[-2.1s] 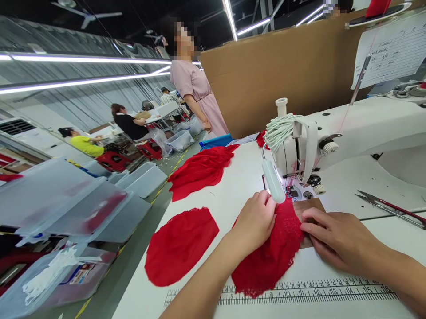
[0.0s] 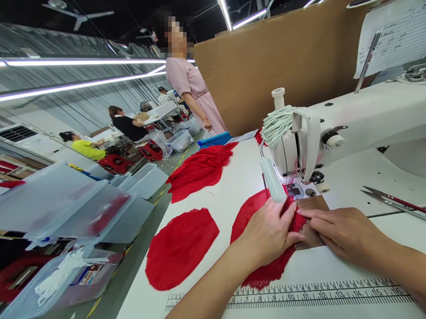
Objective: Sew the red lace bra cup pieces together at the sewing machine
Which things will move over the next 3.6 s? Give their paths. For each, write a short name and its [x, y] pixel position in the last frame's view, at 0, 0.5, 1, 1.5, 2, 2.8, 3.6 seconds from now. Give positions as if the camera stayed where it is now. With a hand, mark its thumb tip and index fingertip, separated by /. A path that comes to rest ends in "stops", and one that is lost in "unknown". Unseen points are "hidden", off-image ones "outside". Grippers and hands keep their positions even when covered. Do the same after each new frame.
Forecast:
red lace bra cup piece: [263, 237] [264, 235] [264, 230] [263, 226] [263, 224] [267, 275] [265, 295]
left hand: [310, 239]/[295, 204] [305, 236]/[296, 208] [298, 225]/[292, 202] [293, 221]/[292, 199] [298, 226]/[290, 207] [259, 261]/[257, 256] [249, 245]/[251, 224]
right hand: [323, 223]/[308, 230] [323, 223]/[306, 228] [317, 217]/[305, 223] [320, 217]/[304, 221] [322, 217]/[302, 215] [316, 264]/[291, 229] [295, 252]/[274, 232]

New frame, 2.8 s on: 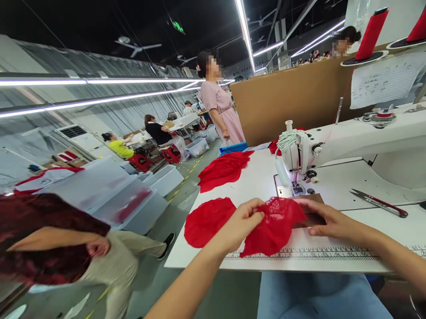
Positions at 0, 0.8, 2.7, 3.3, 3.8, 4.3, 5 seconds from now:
red lace bra cup piece: [274, 226] [266, 246] [219, 244] [179, 255] [197, 249] [201, 244] [193, 244]
red oval lace cup pieces: [208, 222] [208, 222] [208, 222] [241, 223] [264, 216] [268, 216] [247, 205]
left hand: [270, 217]/[268, 217] [265, 206]/[264, 203] [212, 255]/[246, 237] [190, 220]/[197, 224] [207, 223]/[212, 223] [214, 219]/[218, 214] [202, 211]/[205, 213]
right hand: [306, 226]/[291, 210] [293, 217]/[280, 210] [234, 271]/[221, 240] [248, 230]/[256, 236] [252, 223]/[245, 224] [252, 231]/[243, 226] [245, 220]/[239, 215]

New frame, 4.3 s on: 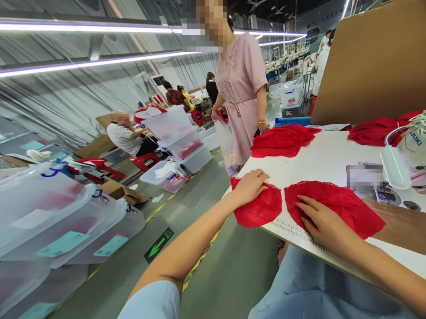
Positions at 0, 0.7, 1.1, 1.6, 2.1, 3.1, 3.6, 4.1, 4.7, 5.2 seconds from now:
red lace bra cup piece: [258, 204] [251, 200] [250, 194] [250, 191] stops
red oval lace cup pieces: [331, 209] [307, 189] [299, 181] [294, 179] stops
red lace bra cup piece: hidden hidden hidden hidden [279, 145] [331, 179] [363, 263] [363, 262] [340, 249] [330, 239]
left hand: [265, 187]/[268, 184] [255, 175]/[257, 178] [265, 176]/[266, 167] [277, 145]/[275, 141] [283, 135]/[279, 135] [333, 132]/[311, 147] [302, 226]/[320, 246] [330, 213]/[333, 216] [335, 208]/[337, 213] [327, 200]/[329, 203]
right hand: [305, 215]/[292, 205] [299, 201]/[290, 193] [286, 192]/[283, 182] [297, 190]/[283, 183] [298, 191]/[284, 181] [355, 195]/[332, 195] [399, 309]/[370, 296] [420, 251]/[398, 231] outside/[424, 239] unknown

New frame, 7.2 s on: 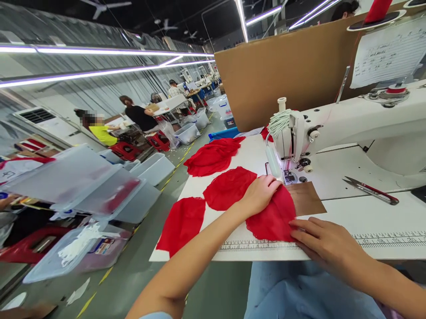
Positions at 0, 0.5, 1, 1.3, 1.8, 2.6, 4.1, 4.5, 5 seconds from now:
red lace bra cup piece: [273, 213] [273, 205] [271, 201] [273, 202] [273, 199] [273, 197] [268, 188] [266, 186] [265, 184]
left hand: [273, 187]/[278, 185] [276, 189]/[280, 188] [271, 191]/[283, 187] [272, 190]/[280, 188] [276, 187]/[281, 185] [274, 186]/[280, 184] [277, 195]/[292, 194] [283, 204]/[293, 198] [280, 204]/[291, 199]
right hand: [307, 232]/[292, 232] [308, 196]/[292, 194] [296, 206]/[286, 198] [294, 208]/[289, 201] [292, 207]/[289, 197] [297, 209]/[292, 204] [312, 206]/[303, 213] [311, 207]/[294, 209] [312, 208]/[292, 209]

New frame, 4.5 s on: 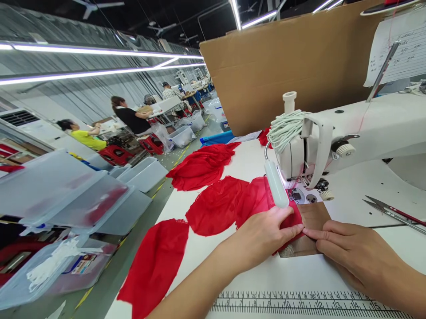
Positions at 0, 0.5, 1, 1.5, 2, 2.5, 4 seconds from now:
red lace bra cup piece: [266, 209] [265, 206] [264, 204] [262, 200] [259, 197] [259, 197] [278, 221]
left hand: [290, 235]/[302, 226] [286, 236]/[300, 228] [289, 230]/[290, 227] [299, 242]/[293, 214] [300, 235]/[291, 206] [299, 234]/[290, 202] [297, 263]/[288, 249]
right hand: [330, 244]/[306, 245] [331, 245]/[303, 244] [326, 237]/[309, 244] [323, 228]/[298, 220] [317, 223]/[299, 223] [317, 224]/[298, 219] [310, 230]/[295, 224]

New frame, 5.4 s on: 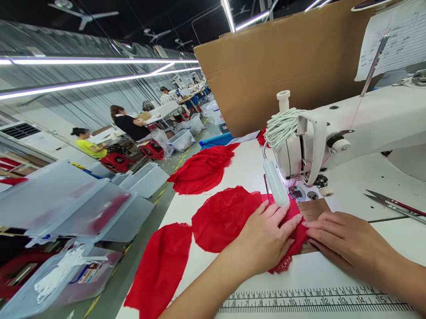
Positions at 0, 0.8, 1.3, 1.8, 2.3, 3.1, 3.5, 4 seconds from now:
red lace bra cup piece: [276, 230] [276, 230] [274, 226] [271, 221] [272, 220] [265, 212] stops
left hand: [294, 237]/[299, 215] [295, 240]/[300, 216] [292, 231]/[296, 210] [288, 219]/[290, 211] [286, 218]/[292, 208] [278, 209]/[288, 201] [278, 209]/[285, 203] [278, 210]/[287, 199]
right hand: [315, 235]/[307, 237] [316, 235]/[305, 238] [315, 226]/[302, 227] [314, 224]/[299, 221] [313, 222]/[299, 221] [311, 222]/[295, 218] [312, 225]/[296, 216] [313, 224]/[299, 213]

